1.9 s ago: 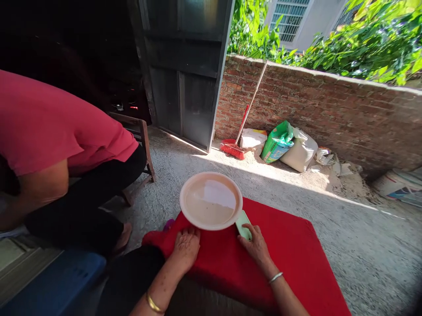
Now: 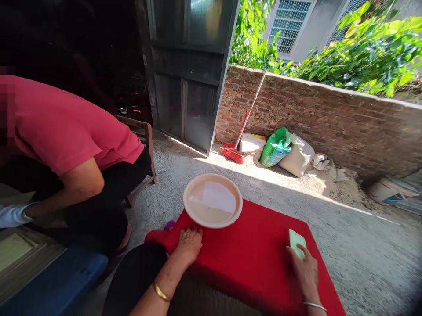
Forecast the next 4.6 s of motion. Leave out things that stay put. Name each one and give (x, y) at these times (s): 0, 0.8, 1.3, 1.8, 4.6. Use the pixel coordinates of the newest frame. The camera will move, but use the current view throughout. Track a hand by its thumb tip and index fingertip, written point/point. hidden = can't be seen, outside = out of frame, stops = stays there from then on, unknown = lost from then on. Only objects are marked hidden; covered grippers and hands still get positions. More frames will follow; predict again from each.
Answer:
light green scrub brush: (297, 244) (305, 252) (232, 253) (335, 283) hidden
right hand: (288, 245)/(290, 243) (295, 253)/(300, 253) (231, 267)/(230, 252) (325, 279)/(326, 280) unknown

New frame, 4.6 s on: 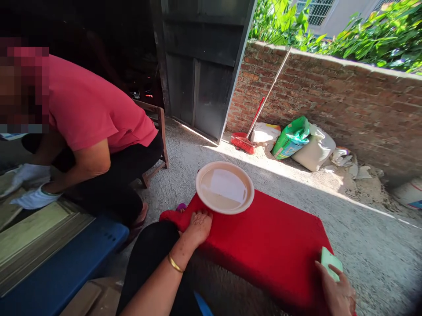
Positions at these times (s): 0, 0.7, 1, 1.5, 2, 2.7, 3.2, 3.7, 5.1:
light green scrub brush: hidden (275, 234) (260, 241) (239, 250) (344, 295) (240, 277) (303, 293) (322, 254) (268, 206)
left hand: (208, 225)/(210, 217) (208, 225)/(209, 216) (207, 225)/(209, 218) (207, 225)/(208, 217) (207, 225)/(208, 217) (229, 248)/(235, 238) (287, 300)/(299, 278) (325, 267)/(320, 246) (274, 214)/(266, 202)

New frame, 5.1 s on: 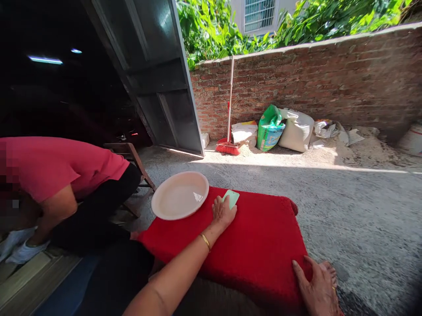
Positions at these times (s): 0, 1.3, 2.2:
light green scrub brush: (229, 200) (274, 201) (245, 208)
left hand: (235, 207)/(228, 197) (278, 209)/(273, 199) (250, 216)/(245, 205)

